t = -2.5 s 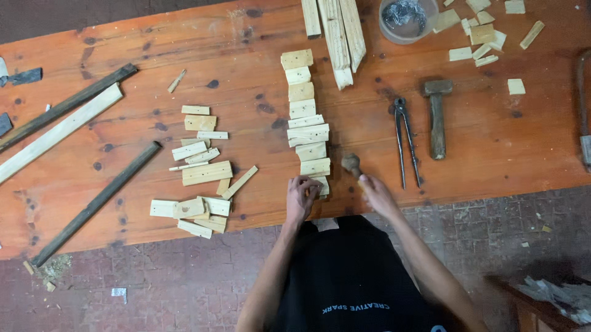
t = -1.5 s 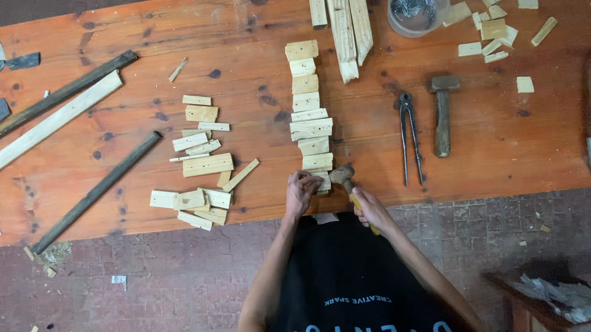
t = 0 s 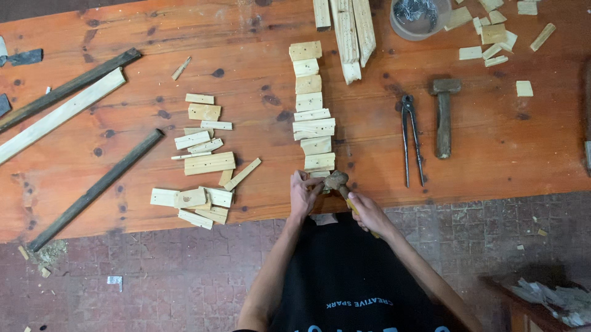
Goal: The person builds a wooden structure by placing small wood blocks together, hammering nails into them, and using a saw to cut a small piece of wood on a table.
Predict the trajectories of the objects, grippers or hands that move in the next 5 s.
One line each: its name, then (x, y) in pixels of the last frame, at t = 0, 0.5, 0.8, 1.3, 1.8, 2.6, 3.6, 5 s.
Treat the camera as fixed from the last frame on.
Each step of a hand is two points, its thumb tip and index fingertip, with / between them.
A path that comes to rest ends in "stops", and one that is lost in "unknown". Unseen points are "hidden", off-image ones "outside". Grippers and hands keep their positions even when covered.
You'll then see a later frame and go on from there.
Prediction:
left hand: (324, 185)/(324, 180) (326, 184)/(324, 178) (325, 186)/(325, 176) (328, 189)/(323, 176) (329, 190)/(323, 178) (329, 190)/(322, 172) (327, 191)/(316, 164) (328, 191)/(316, 162)
right hand: (351, 195)/(347, 200) (348, 194)/(345, 204) (347, 195)/(345, 207) (343, 193)/(347, 211) (347, 195)/(348, 211) (351, 198)/(347, 213) (348, 200)/(344, 216) (346, 199)/(347, 221)

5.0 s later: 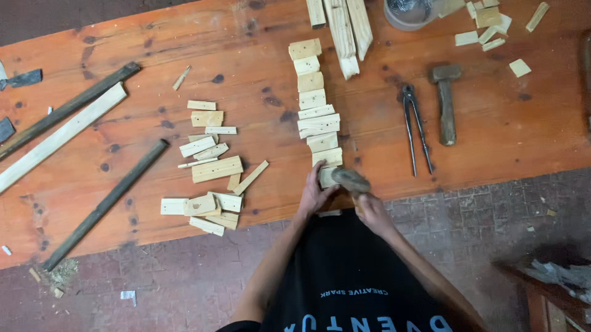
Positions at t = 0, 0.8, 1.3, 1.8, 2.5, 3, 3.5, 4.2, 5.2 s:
yellow-handled hammer: (355, 192) (362, 190) (348, 194) (364, 171) (387, 138) stops
long structure of nailed wood blocks: (317, 115) (317, 115) (317, 115) (317, 115) (317, 115) (317, 115) (318, 116) (261, 80) (237, 62)
left hand: (340, 186)/(325, 158) (340, 187)/(325, 157) (337, 188)/(326, 158) (340, 186)/(327, 157) (318, 150)/(301, 144) (312, 128)/(297, 126) (304, 120)/(302, 119) (245, 83)/(246, 79) (222, 65)/(223, 66)
right hand: (360, 192)/(363, 215) (367, 190)/(360, 206) (352, 194)/(354, 217) (363, 176)/(367, 181) (387, 140)/(398, 139) (384, 140)/(398, 133) (336, 122)/(339, 116) (273, 90)/(280, 76) (246, 68)/(257, 58)

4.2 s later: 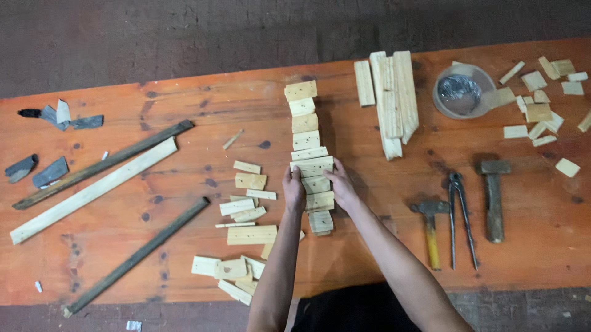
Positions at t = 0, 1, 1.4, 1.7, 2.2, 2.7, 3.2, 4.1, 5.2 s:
long structure of nailed wood blocks: (310, 158) (287, 133) stops
small pale wood block: (567, 167) (567, 167) (567, 167) (567, 167) (567, 167) (567, 167) (567, 167) (578, 167) (584, 218)
left hand: (298, 165)/(298, 159) (274, 138)/(274, 136) (277, 181)/(266, 174) (337, 225)/(334, 210) (495, 252)/(497, 249) (506, 234)/(509, 232) (531, 211)/(533, 210) (573, 198)/(574, 197) outside/(587, 213)
right hand: (322, 170)/(329, 156) (296, 141)/(306, 132) (339, 171)/(340, 169) (390, 202)/(386, 202) (504, 248)/(496, 250) (530, 235)/(519, 237) (577, 206)/(564, 209) (589, 177)/outside outside

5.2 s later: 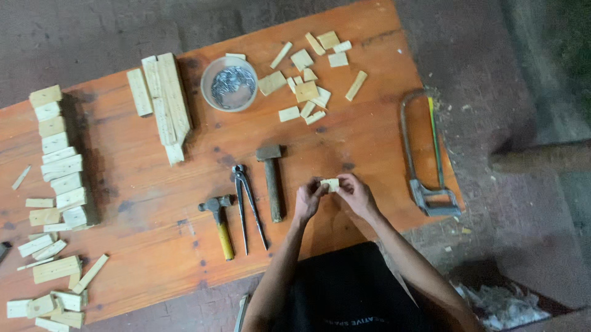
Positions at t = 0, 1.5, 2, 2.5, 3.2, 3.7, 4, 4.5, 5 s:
small pale wood block: (330, 185) (411, 172) (450, 169) (442, 168) hidden hidden hidden hidden hidden
hacksaw: (426, 157) (443, 154) (505, 156) (526, 161) (537, 174) (530, 176) (484, 157) (509, 170) (533, 163)
left hand: (328, 185)/(327, 182) (417, 175)/(413, 168) (462, 163)/(464, 158) (448, 176)/(441, 164) (444, 148)/(435, 146) (441, 150)/(437, 148) (436, 153)/(431, 146) (436, 155)/(430, 147) (439, 152)/(434, 150)
right hand: (336, 189)/(338, 177) (464, 197)/(475, 202) (538, 190)/(538, 210) (568, 190)/(573, 216) (585, 206)/outside (572, 208)/(584, 235) (514, 178)/(521, 195) (541, 187)/(557, 210) (569, 185)/(590, 208)

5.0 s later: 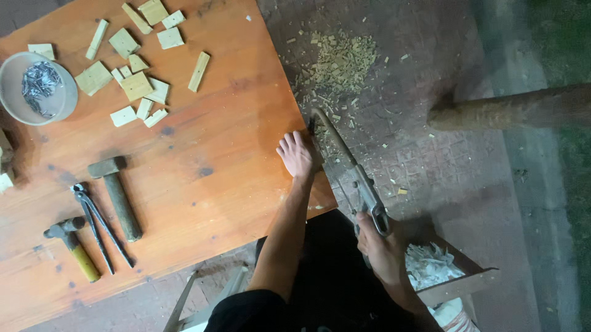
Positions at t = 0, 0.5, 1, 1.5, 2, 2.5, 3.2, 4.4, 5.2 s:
hacksaw: (354, 173) (352, 173) (324, 135) (337, 143) (344, 153) (334, 155) (278, 155) (299, 155) (347, 181)
narrow tan wood strip: (199, 71) (199, 71) (199, 71) (199, 71) (199, 71) (199, 71) (199, 71) (251, 110) (310, 160)
left hand: (303, 142)/(299, 140) (299, 144)/(297, 138) (298, 147)/(295, 136) (298, 144)/(293, 131) (297, 136)/(299, 147) (303, 173)/(292, 160) (186, 141)/(180, 140) (235, 125)/(239, 122) (295, 176)/(288, 162)
right hand: (359, 214)/(373, 243) (360, 216)/(369, 243) (329, 166)/(329, 186) (342, 178)/(347, 201) (349, 190)/(356, 209) (344, 199)/(356, 216) (290, 210)/(302, 233) (300, 208)/(306, 232) (357, 228)/(363, 260)

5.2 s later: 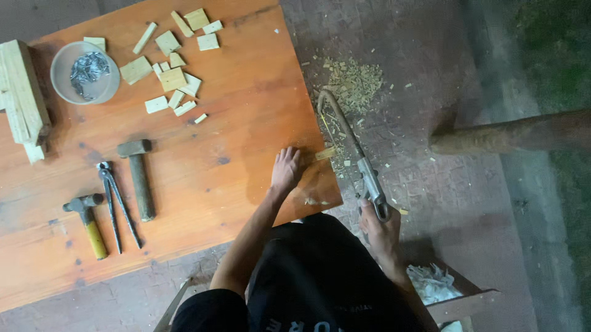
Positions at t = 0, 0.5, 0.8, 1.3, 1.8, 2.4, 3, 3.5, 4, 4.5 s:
hacksaw: (356, 157) (351, 159) (352, 159) (336, 121) (344, 140) (340, 135) (336, 137) (332, 126) (336, 122) (357, 147)
left hand: (304, 170)/(299, 156) (311, 129)/(306, 118) (310, 130)/(308, 117) (309, 136)/(306, 124) (308, 137)/(305, 126) (306, 138)/(303, 126) (307, 137)/(303, 125) (310, 139)/(306, 127) (315, 142)/(312, 128) (313, 145)/(309, 130)
right hand: (363, 199)/(367, 229) (356, 201)/(359, 221) (358, 197)/(360, 217) (336, 150)/(338, 168) (346, 174)/(351, 196) (343, 167)/(346, 189) (336, 167)/(337, 179) (332, 156)/(336, 172) (336, 155)/(340, 171) (362, 182)/(370, 205)

